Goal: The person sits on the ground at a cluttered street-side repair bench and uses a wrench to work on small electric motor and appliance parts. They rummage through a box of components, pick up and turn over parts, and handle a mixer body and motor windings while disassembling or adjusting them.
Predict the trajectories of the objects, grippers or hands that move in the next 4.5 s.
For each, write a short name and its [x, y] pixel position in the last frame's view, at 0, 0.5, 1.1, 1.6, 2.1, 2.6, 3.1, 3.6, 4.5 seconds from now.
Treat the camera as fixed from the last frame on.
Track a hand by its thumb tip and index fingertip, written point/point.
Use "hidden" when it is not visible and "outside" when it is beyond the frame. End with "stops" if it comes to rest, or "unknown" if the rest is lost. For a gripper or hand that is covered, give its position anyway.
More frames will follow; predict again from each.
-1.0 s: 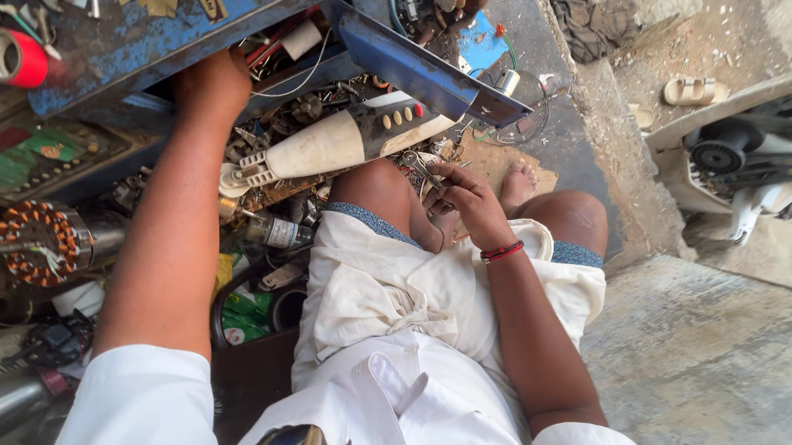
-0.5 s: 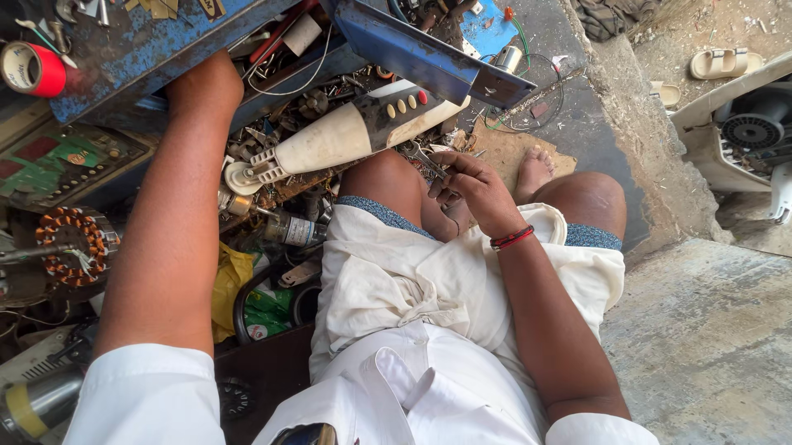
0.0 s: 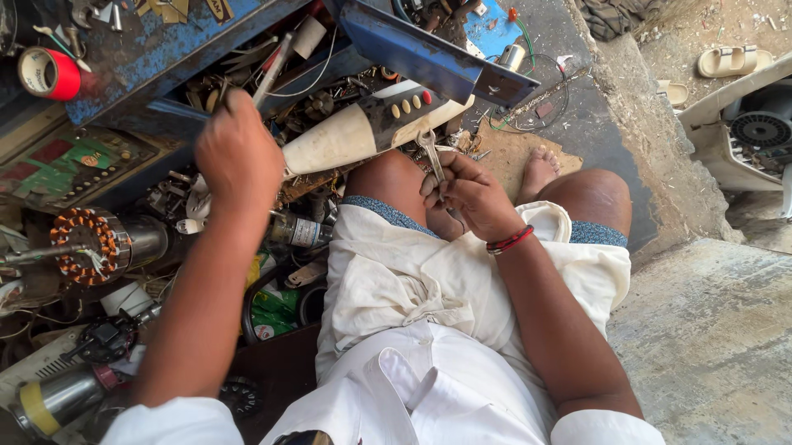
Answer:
steel open-ended wrenches: [436, 163] [410, 167] [430, 172] [432, 168] [429, 167] [437, 182] [435, 182] [441, 187] [440, 187]
shiny steel spanner: [272, 70] [411, 198] [440, 185] [441, 181] [439, 178] hidden hidden hidden hidden
metal bearing puller frame: hidden hidden hidden hidden hidden [373, 187] [400, 208] [410, 201] [407, 201]
left hand: [251, 118]/[247, 112] [399, 226]/[406, 224] [258, 81]/[223, 48] [213, 66]/[187, 35] [206, 50]/[191, 23] [369, 218]/[378, 193] [406, 252]/[420, 230] [243, 84]/[206, 53] [297, 58]/[261, 33]
right hand: [445, 186]/[429, 166] [404, 181]/[400, 184] [426, 173]/[416, 182] [425, 173]/[417, 182] [424, 172]/[417, 182] [420, 188]/[412, 190] [411, 189]/[405, 202] [417, 192]/[419, 203] [414, 195]/[420, 210]

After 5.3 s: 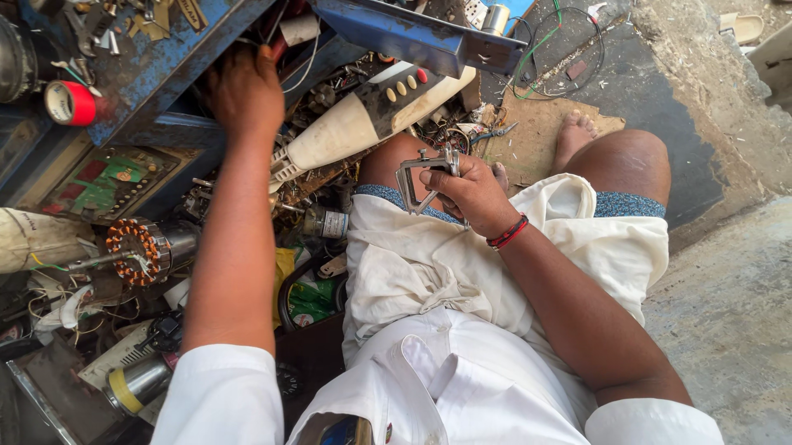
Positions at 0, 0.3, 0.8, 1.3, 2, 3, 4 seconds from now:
left hand: [267, 48]/[253, 48] [237, 60]/[225, 59] [212, 79]/[185, 50] [232, 69]/[207, 39] [238, 108]/[218, 76] [213, 44]/[203, 29] [262, 102]/[234, 74]

